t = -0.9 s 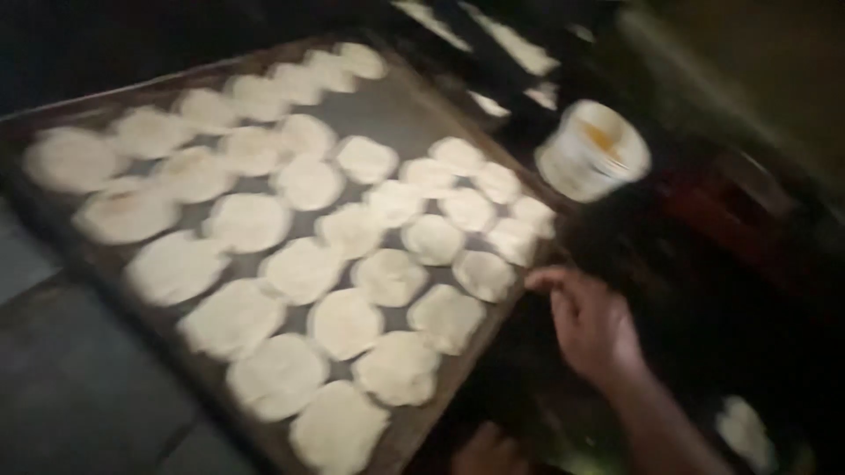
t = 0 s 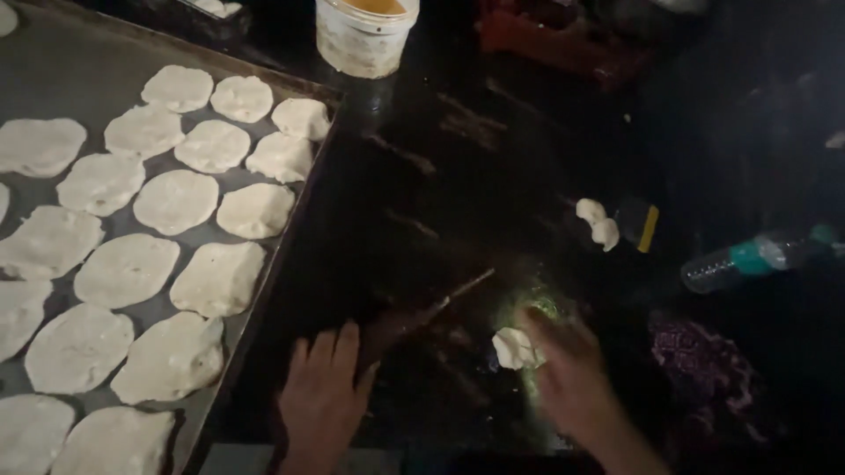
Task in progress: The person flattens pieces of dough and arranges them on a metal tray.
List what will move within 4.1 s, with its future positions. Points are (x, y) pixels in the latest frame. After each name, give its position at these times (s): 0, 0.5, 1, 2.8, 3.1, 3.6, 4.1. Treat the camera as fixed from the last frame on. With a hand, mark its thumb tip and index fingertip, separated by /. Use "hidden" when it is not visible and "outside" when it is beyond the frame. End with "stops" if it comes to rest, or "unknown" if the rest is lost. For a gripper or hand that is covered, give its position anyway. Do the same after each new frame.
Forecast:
dark wooden rolling pin: (403, 326) (472, 356) (480, 394) (461, 411) (432, 365) (409, 339) (404, 352)
white dough piece: (516, 348) (79, 105) stops
white dough piece: (605, 232) (605, 232) (605, 232) (620, 249) (626, 279) (526, 381) (553, 374)
white dough piece: (590, 211) (590, 211) (590, 211) (590, 211) (599, 277) (499, 373) (527, 289)
left hand: (374, 367)/(350, 321) (475, 388)/(470, 335) (447, 410)/(466, 378) (394, 416)/(387, 406) (393, 414)/(380, 356) (383, 383)/(354, 337) (378, 388)/(352, 342)
right hand: (527, 374)/(510, 320) (598, 343)/(589, 335) (551, 342)/(550, 314) (596, 256)/(623, 240) (626, 286)/(641, 259) (513, 398)/(503, 356) (550, 347)/(564, 316)

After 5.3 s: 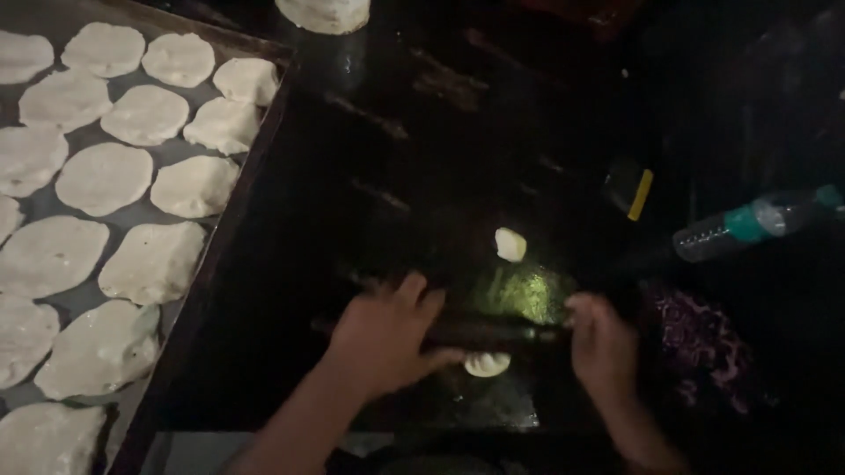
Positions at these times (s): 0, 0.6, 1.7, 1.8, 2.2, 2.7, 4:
dark wooden rolling pin: (456, 331) (431, 402) hidden hidden (414, 355) (374, 287) hidden
white dough piece: (486, 362) (497, 332) outside stops
white dough piece: (510, 244) (510, 244) (510, 244) (510, 244) (541, 257) (483, 329) (512, 336)
left hand: (454, 356)/(427, 302) (394, 409)/(404, 376) unknown
right hand: (574, 314)/(564, 312) (511, 317)/(514, 308) (358, 3)/(346, 2) (464, 68)/(457, 63) (537, 267)/(534, 241) (522, 343)/(522, 292) (519, 323)/(517, 308)

